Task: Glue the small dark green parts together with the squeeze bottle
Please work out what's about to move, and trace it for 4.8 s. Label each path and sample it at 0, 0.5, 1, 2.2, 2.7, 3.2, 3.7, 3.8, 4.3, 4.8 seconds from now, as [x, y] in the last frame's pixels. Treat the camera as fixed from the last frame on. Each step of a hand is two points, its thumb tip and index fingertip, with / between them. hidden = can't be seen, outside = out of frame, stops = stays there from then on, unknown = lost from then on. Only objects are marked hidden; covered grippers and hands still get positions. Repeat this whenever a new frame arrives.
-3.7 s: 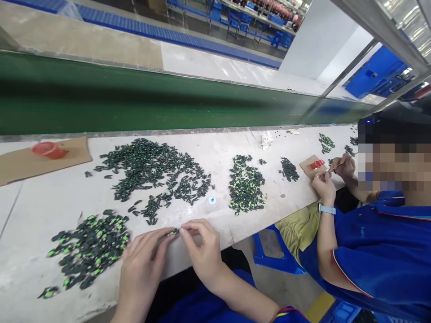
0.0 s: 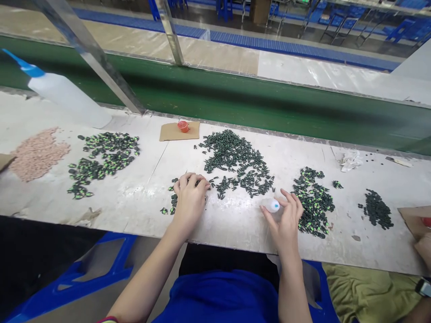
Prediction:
small glue bottle with blue tip: [271, 206] [278, 214] [267, 212] [250, 213] [251, 214] [267, 211] [262, 206] stops
dark green part with lime markings: hidden hidden [225, 210] [226, 209] [226, 209] [229, 211] [234, 212] [234, 212] [239, 220] [239, 215]
left hand: [205, 185]/[211, 189] [211, 193]/[217, 191] [223, 210]/[227, 208] [221, 207]/[223, 209] [221, 207]/[223, 209] [225, 210]/[229, 209] [219, 197]/[221, 197] [218, 196]/[222, 199] [238, 221]/[240, 219] [232, 212]/[235, 213]
right hand: [264, 207]/[273, 202] [271, 217]/[274, 210] [264, 213]/[264, 212] [248, 210]/[247, 217] [249, 210]/[247, 218] [262, 210]/[264, 210] [255, 209]/[278, 195] [258, 215]/[290, 202] [242, 222]/[238, 220] [243, 219]/[239, 216]

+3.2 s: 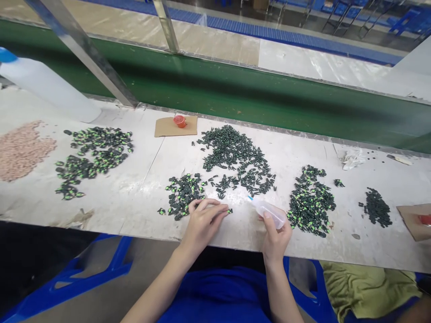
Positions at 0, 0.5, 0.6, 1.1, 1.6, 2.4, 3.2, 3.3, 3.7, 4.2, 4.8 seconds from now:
dark green part with lime markings: [230, 211] [235, 212] [235, 212] [240, 221] [239, 214] [239, 220] [243, 225] [244, 226] [244, 230] [259, 229] hidden
left hand: [225, 210]/[229, 210] [219, 196]/[221, 197] [218, 196]/[222, 198] [239, 223]/[241, 221] [232, 212]/[235, 213] [237, 222]/[240, 221] [234, 221]/[245, 224] [233, 221]/[245, 225] [233, 226]/[245, 231] [228, 219]/[239, 214] [214, 191]/[217, 193]
right hand: [264, 211]/[266, 210] [256, 210]/[280, 195] [259, 215]/[292, 203] [243, 224]/[239, 222] [244, 220]/[240, 216] [241, 225]/[241, 225] [243, 229]/[247, 215] [243, 230]/[247, 216] [241, 233]/[246, 223] [266, 233]/[262, 227] [255, 209]/[260, 203]

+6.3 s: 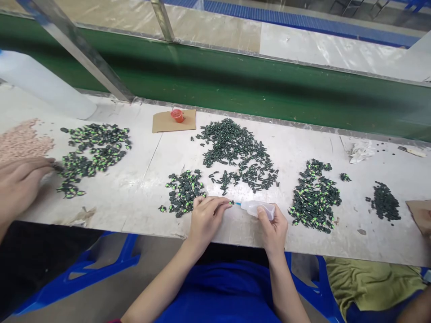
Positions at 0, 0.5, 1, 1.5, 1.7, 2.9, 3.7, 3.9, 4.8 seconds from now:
small glue bottle with blue tip: [259, 209] [258, 210] [259, 210] [274, 204] [270, 200] stops
dark green part with lime markings: [232, 202] [231, 202] [231, 203] [230, 204] [230, 204] [236, 207] [240, 216] [243, 220] [243, 224]
left hand: [228, 201]/[228, 204] [228, 200]/[228, 205] [228, 200]/[229, 205] [221, 200]/[227, 201] [219, 193]/[220, 194] [227, 206]/[232, 206] [237, 218]/[241, 216] [240, 221]/[243, 221] [239, 219]/[246, 222]
right hand: [259, 207]/[259, 214] [259, 207]/[260, 217] [260, 207]/[262, 218] [268, 208]/[280, 204] [262, 202]/[273, 194] [241, 210]/[237, 208] [242, 220]/[245, 216] [243, 222]/[251, 220] [242, 224]/[245, 216]

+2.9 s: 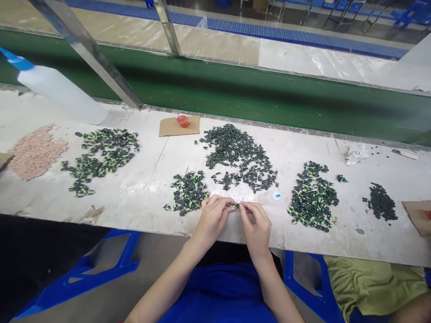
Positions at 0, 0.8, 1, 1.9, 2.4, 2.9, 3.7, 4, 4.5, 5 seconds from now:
small glue bottle with blue tip: [271, 197] [271, 197] [271, 197] [271, 197] [271, 197] [271, 197] [269, 209] [260, 210] [257, 209] [257, 210]
dark green part with lime markings: [237, 205] [241, 213] [244, 216] [244, 221] [248, 223] hidden hidden hidden hidden hidden
left hand: [229, 205]/[234, 205] [238, 215]/[242, 214] [241, 218]/[244, 218] [240, 216]/[247, 219] [241, 219]/[250, 221] [210, 196]/[210, 195] [229, 205]/[231, 203] stops
right hand: [242, 208]/[238, 206] [243, 217]/[245, 213] [244, 219]/[251, 217] [243, 221]/[246, 213] [245, 223]/[248, 217] [285, 210]/[295, 202] [265, 207]/[266, 210] [257, 207]/[263, 215] stops

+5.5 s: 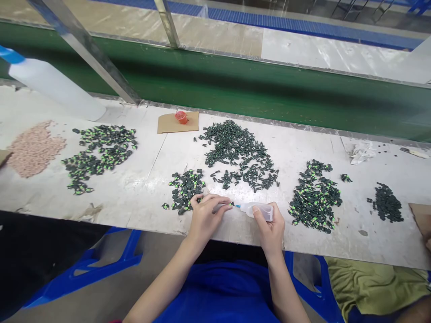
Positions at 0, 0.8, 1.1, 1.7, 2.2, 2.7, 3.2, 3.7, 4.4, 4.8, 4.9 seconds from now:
small glue bottle with blue tip: [257, 211] [273, 202] [272, 197] [272, 197] [272, 197] [272, 197] [272, 197] [272, 197] [272, 197] [270, 197] [268, 198]
dark green part with lime markings: [232, 204] [231, 203] [231, 203] [237, 207] [236, 206] [239, 212] [245, 220] [250, 225] [283, 213] hidden hidden
left hand: [228, 202]/[229, 204] [217, 189]/[221, 189] [209, 180]/[218, 185] [231, 206]/[236, 202] [229, 206]/[235, 206] [237, 216]/[240, 212] [237, 217]/[249, 219] [242, 223]/[252, 225] [220, 194]/[222, 187] [203, 181]/[203, 183] [203, 183]/[202, 186]
right hand: [256, 206]/[262, 218] [265, 203]/[284, 198] [266, 204]/[292, 195] [242, 210]/[239, 211] [239, 206]/[237, 208] [242, 216]/[244, 212] [244, 221]/[247, 220] [248, 225]/[248, 222] [285, 219]/[282, 217] [262, 202]/[273, 192] [261, 201]/[270, 194]

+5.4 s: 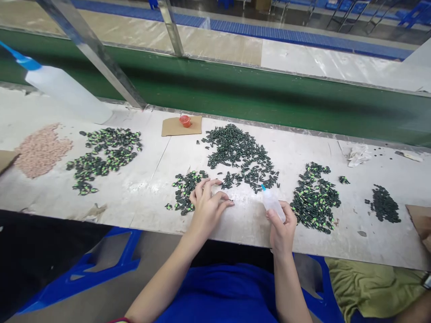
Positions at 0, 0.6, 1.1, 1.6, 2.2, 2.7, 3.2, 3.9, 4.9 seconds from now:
small glue bottle with blue tip: [273, 205] [256, 208] [254, 207] [254, 208] [271, 207] [268, 200] stops
dark green part with lime markings: [232, 204] [230, 202] [230, 201] [230, 202] [230, 202] [230, 202] [237, 207] [234, 206] [241, 215]
left hand: [228, 199]/[225, 202] [225, 202]/[226, 201] [226, 202]/[225, 201] [226, 202]/[225, 201] [227, 202]/[226, 201] [213, 180]/[217, 185] [231, 206]/[237, 206] [227, 206]/[233, 205] [239, 219]/[241, 217]
right hand: [267, 208]/[267, 208] [252, 204]/[255, 212] [252, 203]/[254, 211] [252, 203]/[254, 212] [265, 204]/[268, 206] [260, 203]/[282, 206] [241, 212]/[237, 210] [237, 208]/[235, 207] [244, 220]/[246, 214]

